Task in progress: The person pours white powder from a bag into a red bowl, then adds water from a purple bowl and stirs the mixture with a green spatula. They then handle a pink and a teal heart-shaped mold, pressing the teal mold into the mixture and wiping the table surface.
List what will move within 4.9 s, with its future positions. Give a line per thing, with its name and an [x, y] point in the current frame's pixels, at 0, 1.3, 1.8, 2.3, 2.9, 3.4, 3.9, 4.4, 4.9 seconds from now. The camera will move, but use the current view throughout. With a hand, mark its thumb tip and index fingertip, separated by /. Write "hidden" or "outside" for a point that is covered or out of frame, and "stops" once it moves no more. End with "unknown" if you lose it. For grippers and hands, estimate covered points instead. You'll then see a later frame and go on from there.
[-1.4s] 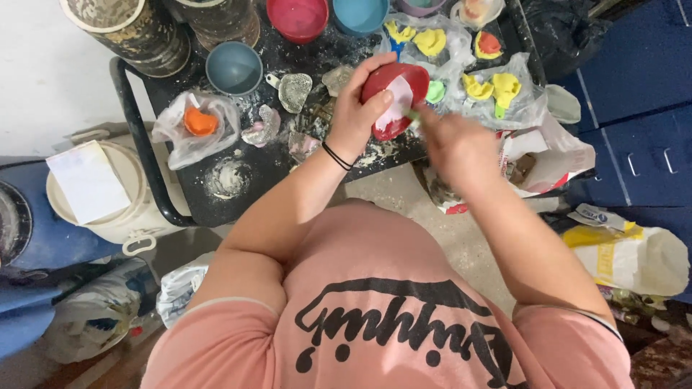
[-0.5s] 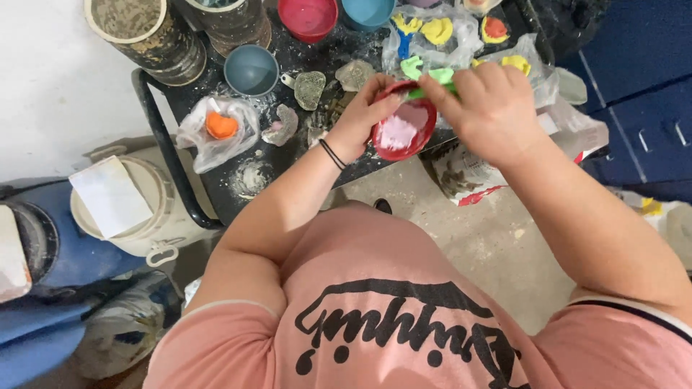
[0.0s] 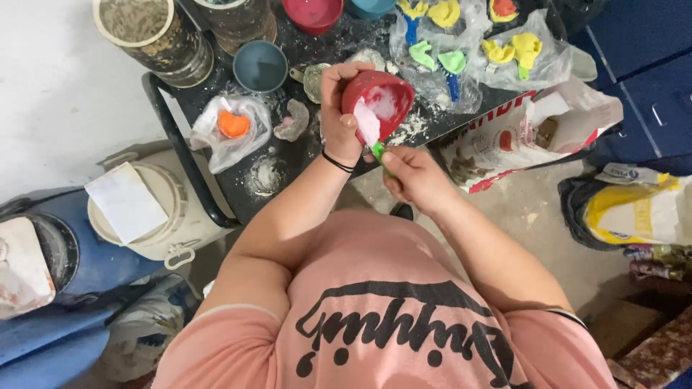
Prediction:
red mixing bowl: [377, 106] [481, 86] [510, 83] [503, 46] [485, 35] [478, 29] [481, 40] [491, 43] [436, 82]
green spatula: [377, 149] [489, 92] [510, 51] [490, 55] [471, 61] [468, 61] [478, 47] [472, 58] [468, 118]
left hand: [352, 121]/[355, 75] [465, 63]/[456, 53] [475, 83]/[470, 51] [463, 52]/[468, 17] [457, 26]/[459, 7] [453, 19]/[451, 2] [460, 25]/[455, 8] [457, 41]/[463, 19] [396, 75]/[403, 63]
right hand: [385, 153]/[377, 165] [514, 84]/[510, 77] [543, 41]/[513, 38] [531, 74]/[512, 46] [498, 97]/[473, 62] [498, 87]/[466, 53] [507, 74]/[476, 49] [488, 83]/[487, 55] [478, 122]/[461, 122]

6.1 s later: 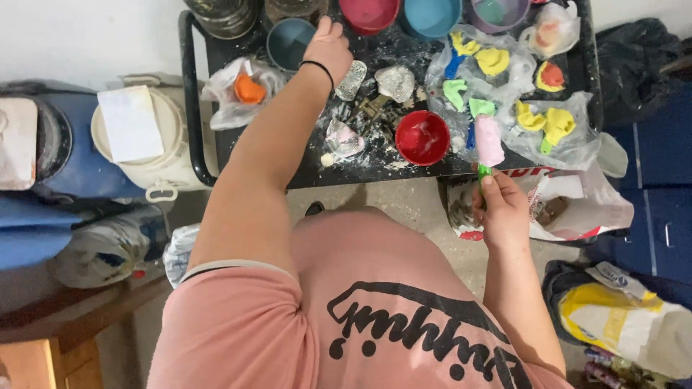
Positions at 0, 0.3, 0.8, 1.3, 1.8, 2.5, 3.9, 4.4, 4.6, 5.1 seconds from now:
green spatula: [484, 168] [487, 172] [523, 143] [527, 132] [548, 168] [507, 140] [495, 164] [503, 163] [512, 153] [441, 142]
perforated metal dental impression tray: [350, 80] [352, 80] [423, 78] [507, 147] [509, 144] [500, 121] [469, 135] [466, 138] [488, 153] [419, 102]
left hand: [332, 69]/[340, 62] [322, 61]/[340, 62] [389, 86]/[400, 84] [471, 140]/[467, 146] [458, 134]/[464, 143] [453, 126]/[465, 131] [431, 132]/[438, 137] [428, 132]/[433, 140] [448, 144]/[451, 151] [389, 109]/[394, 121]
right hand: [486, 178]/[474, 171] [488, 181]/[476, 172] [528, 156]/[534, 130] [533, 157]/[548, 133] [558, 182]/[567, 167] [521, 181]/[530, 156] [508, 191]/[517, 170] [499, 194]/[517, 172] [494, 193]/[520, 165] [464, 163]/[458, 145]

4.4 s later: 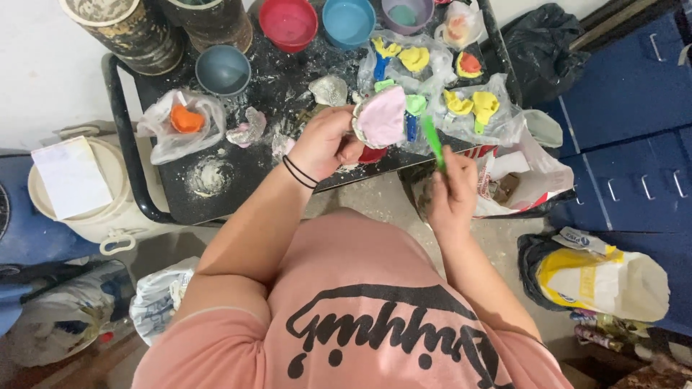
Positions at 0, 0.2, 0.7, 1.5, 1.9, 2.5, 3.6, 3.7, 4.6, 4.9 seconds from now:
green spatula: [435, 143] [438, 130] [381, 136] stops
perforated metal dental impression tray: [379, 118] [403, 128] [335, 92] [320, 132] [318, 124] [327, 117] [376, 128] [381, 132] [410, 145] [406, 143]
teal heart-shaped dental mold: [402, 15] [402, 15] [402, 15] [403, 6] [403, 3] outside [468, 103] [465, 120] [423, 151] [420, 146]
left hand: [359, 125]/[366, 131] [380, 133]/[384, 139] [320, 110]/[327, 120] [304, 143]/[310, 146] [303, 136]/[308, 142] [310, 125]/[319, 136] [356, 133]/[363, 135] [362, 136]/[369, 138] [393, 138]/[380, 150] [392, 134]/[380, 150]
right hand: [437, 171]/[445, 146] [429, 170]/[443, 138] [406, 151]/[395, 135] [414, 6]/outside [417, 7]/[418, 0] outside [468, 128]/[483, 85] [462, 146]/[478, 105] [398, 172]/[433, 147] [409, 168]/[431, 141]

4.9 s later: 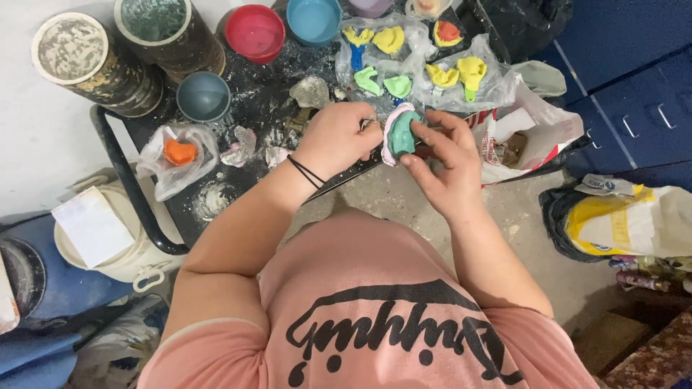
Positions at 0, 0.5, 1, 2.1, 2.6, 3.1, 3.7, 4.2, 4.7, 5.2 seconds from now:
perforated metal dental impression tray: [394, 131] [394, 132] [423, 107] [396, 120] [379, 141] [378, 139] [405, 106] [410, 116] [429, 115] [423, 112]
teal heart-shaped dental mold: [403, 133] [402, 133] [426, 118] [428, 134] [403, 164] [403, 166] [411, 123] [414, 134] [422, 134] [423, 128]
left hand: [377, 125]/[369, 143] [380, 121]/[365, 137] [403, 105]/[391, 110] [415, 140]/[405, 111] [402, 132]/[392, 130] [384, 128]/[387, 110] [414, 132]/[403, 83] [416, 143]/[408, 95] [435, 142]/[429, 93] [432, 132]/[429, 94]
right hand: [401, 156]/[418, 124] [398, 153]/[415, 126] [409, 139]/[438, 123] [412, 165]/[451, 100] [387, 172]/[402, 137] [395, 169]/[404, 134] [412, 137]/[430, 90] [418, 148]/[436, 103] [431, 141]/[457, 100] [439, 141]/[447, 90]

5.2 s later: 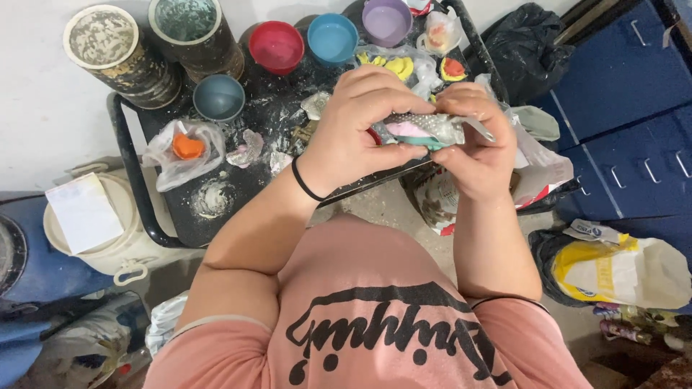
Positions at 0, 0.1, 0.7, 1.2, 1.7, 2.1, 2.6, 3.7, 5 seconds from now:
perforated metal dental impression tray: [424, 128] [420, 131] [424, 121] [432, 108] [428, 108] [433, 122] [404, 114] [398, 99] [452, 99]
teal heart-shaped dental mold: [422, 142] [418, 145] [421, 136] [429, 120] [426, 119] [415, 129] [399, 143] [421, 117] hidden
left hand: [430, 146]/[430, 112] [431, 148]/[429, 115] [429, 151]/[422, 106] [425, 142]/[419, 91] [421, 135]/[418, 93] [419, 126]/[414, 60] [417, 130]/[408, 107] [395, 105]/[410, 93] [440, 63]/[474, 40]
right hand: [436, 155]/[446, 110] [434, 158]/[444, 115] [430, 154]/[459, 92] [437, 141]/[457, 103] [421, 137]/[454, 101] [437, 134]/[537, 79] [440, 161]/[572, 106] [428, 184]/[507, 109] [436, 117]/[457, 87]

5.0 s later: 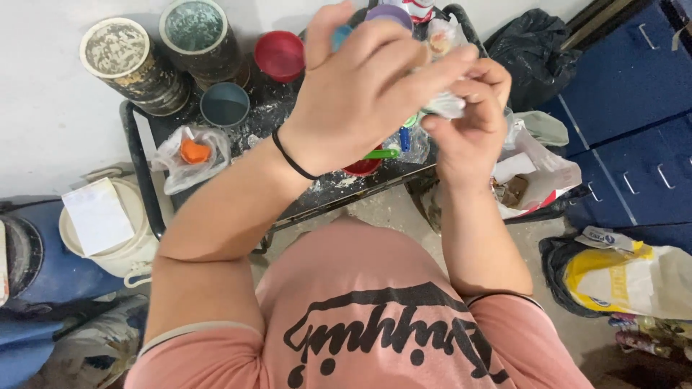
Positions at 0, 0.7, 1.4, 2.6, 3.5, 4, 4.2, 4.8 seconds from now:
perforated metal dental impression tray: [441, 102] [417, 54] [412, 76] [413, 84] [413, 92] [411, 97] [402, 84] [316, 81]
teal heart-shaped dental mold: hidden [419, 69] [419, 86] [414, 95] [409, 107] [409, 110] [404, 99] [309, 105]
left hand: [425, 66]/[456, 44] [412, 100]/[395, 51] [417, 116]/[400, 69] [404, 122]/[400, 87] [404, 123]/[400, 87] [404, 124]/[399, 85] [394, 114]/[386, 79] [320, 90]/[310, 67]
right hand: [426, 119]/[447, 90] [452, 133]/[507, 70] [407, 159]/[499, 87] [406, 194]/[416, 107] [417, 190]/[425, 95] [479, 194]/[459, 93] [572, 160]/[586, 55] [457, 140]/[449, 91]

